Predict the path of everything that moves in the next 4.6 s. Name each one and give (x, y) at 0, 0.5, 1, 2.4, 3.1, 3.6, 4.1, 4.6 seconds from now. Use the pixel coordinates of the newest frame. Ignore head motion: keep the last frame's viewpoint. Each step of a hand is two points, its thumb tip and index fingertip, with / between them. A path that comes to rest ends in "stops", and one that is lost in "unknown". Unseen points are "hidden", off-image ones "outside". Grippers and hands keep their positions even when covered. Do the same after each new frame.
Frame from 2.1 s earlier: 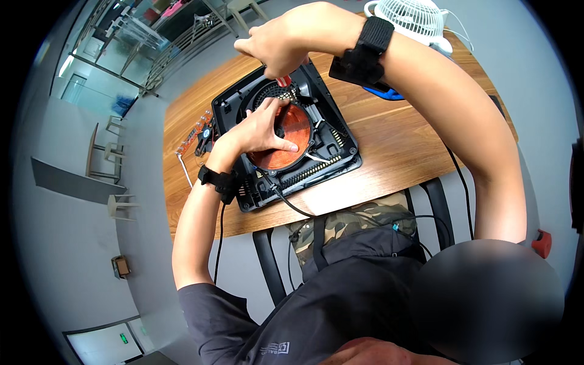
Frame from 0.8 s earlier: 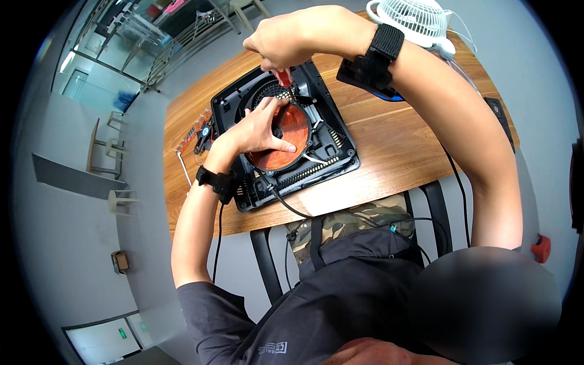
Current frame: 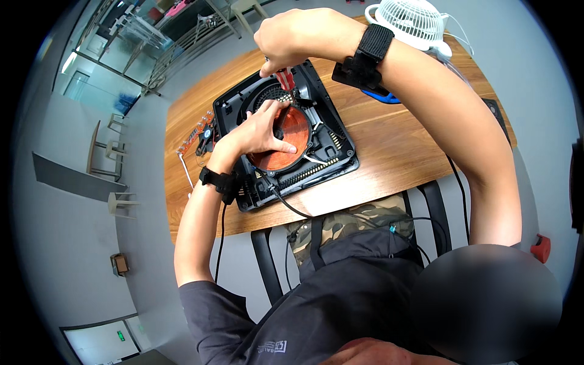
screwdriver with stars-and-stripes handle: (287, 80) (291, 80) (287, 81) (356, 73) (368, 101) (367, 106) (355, 110) (358, 112)
left hand: (293, 153)/(287, 103) (297, 154)/(289, 104) (293, 151)/(286, 103) (201, 174)/(199, 168) (197, 182)/(196, 178) (193, 178)/(193, 174) (205, 147)/(198, 139) (213, 144)/(206, 140)
right hand: (266, 69)/(281, 49) (273, 66)/(289, 56) (274, 72)/(291, 60) (357, 68)/(375, 61) (371, 113)/(383, 106) (365, 104)/(386, 102) (346, 106)/(363, 101) (348, 104)/(367, 101)

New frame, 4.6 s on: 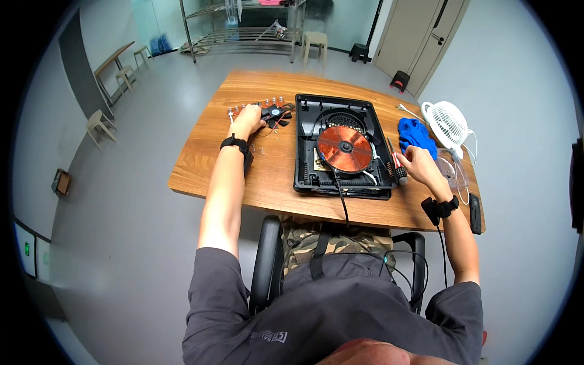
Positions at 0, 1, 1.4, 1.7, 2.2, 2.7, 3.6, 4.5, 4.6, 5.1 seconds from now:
black cooling fan with bracket and wire: (275, 114) (350, 107) (346, 115) (344, 117) (348, 112) (354, 100) (343, 115) (342, 120) stops
left hand: (264, 125)/(258, 118) (329, 109)/(330, 98) (326, 117)/(327, 106) (325, 121)/(325, 112) (326, 118)/(327, 106) (319, 84)/(322, 87) (317, 113)/(316, 103) (319, 122)/(319, 112) (321, 122)/(320, 113) (320, 126)/(320, 118)
right hand: (398, 155)/(407, 159) (367, 118)/(367, 105) (362, 124)/(361, 116) (360, 124)/(359, 117) (364, 118)/(365, 109) (372, 108)/(375, 100) (360, 121)/(360, 113) (361, 126)/(361, 116) (361, 127)/(361, 118) (363, 131)/(360, 122)

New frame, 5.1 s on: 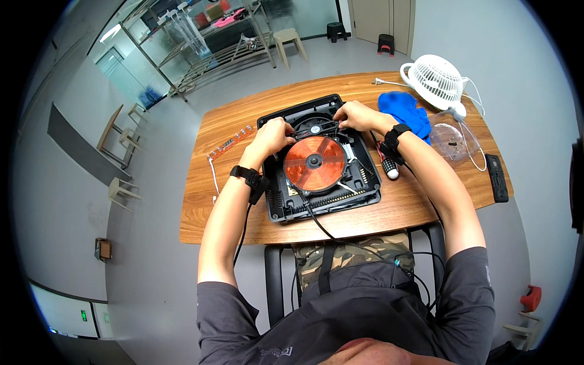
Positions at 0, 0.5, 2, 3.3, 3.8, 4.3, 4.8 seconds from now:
left hand: (292, 141)/(290, 132) (290, 142)/(287, 133) (261, 154)/(264, 152) (274, 167)/(276, 169) (277, 177)/(277, 177) (278, 184)/(278, 183) (285, 192)/(285, 189)
right hand: (340, 127)/(335, 118) (339, 127)/(335, 119) (314, 124)/(301, 121) (288, 151)/(278, 151) (286, 153)/(274, 156) (288, 156)/(277, 159) (283, 157)/(278, 159)

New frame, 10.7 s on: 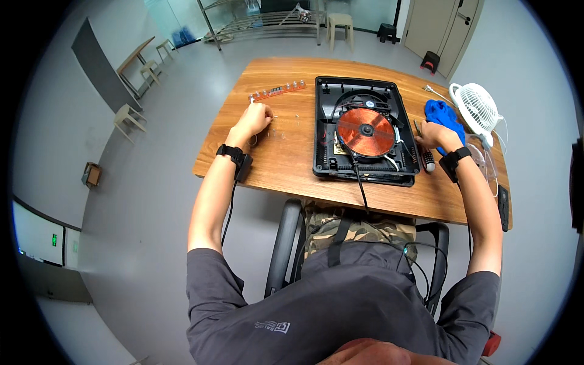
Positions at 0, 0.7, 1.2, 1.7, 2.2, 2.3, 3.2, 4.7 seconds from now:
screwdriver with stars-and-stripes handle: (424, 148) (425, 144) (432, 100) (424, 89) (425, 94) (424, 94) (427, 96) (408, 79)
small metal screw: hidden hidden hidden (381, 89) (380, 100) (379, 101) (382, 102) hidden
left hand: (269, 118)/(269, 115) (292, 116)/(291, 113) (338, 82)/(337, 81) (376, 101)/(376, 97) (377, 103)/(378, 101) (376, 103)/(377, 101) (379, 106)/(381, 103) (382, 107)/(383, 106)
right hand: (417, 138)/(425, 134) (418, 146)/(426, 148) (418, 100)/(423, 101) (421, 97)/(421, 92) (423, 99)/(421, 93) (422, 100)/(421, 93) (423, 102)/(421, 95) (396, 70)/(394, 59)

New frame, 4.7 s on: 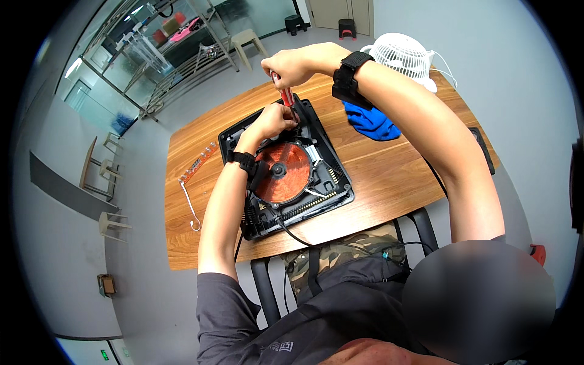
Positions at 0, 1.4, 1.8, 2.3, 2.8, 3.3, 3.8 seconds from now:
left hand: (294, 125)/(295, 123) (293, 108)/(282, 103) (291, 99)/(286, 91) (297, 99)/(291, 93) (297, 99)/(294, 98) (293, 98)/(290, 99) (291, 98)/(284, 88)
right hand: (278, 86)/(273, 74) (269, 88)/(274, 68) (267, 83)/(282, 78) (271, 86)/(288, 81) (278, 84)/(282, 87) (282, 88)/(272, 75) (277, 91)/(281, 74)

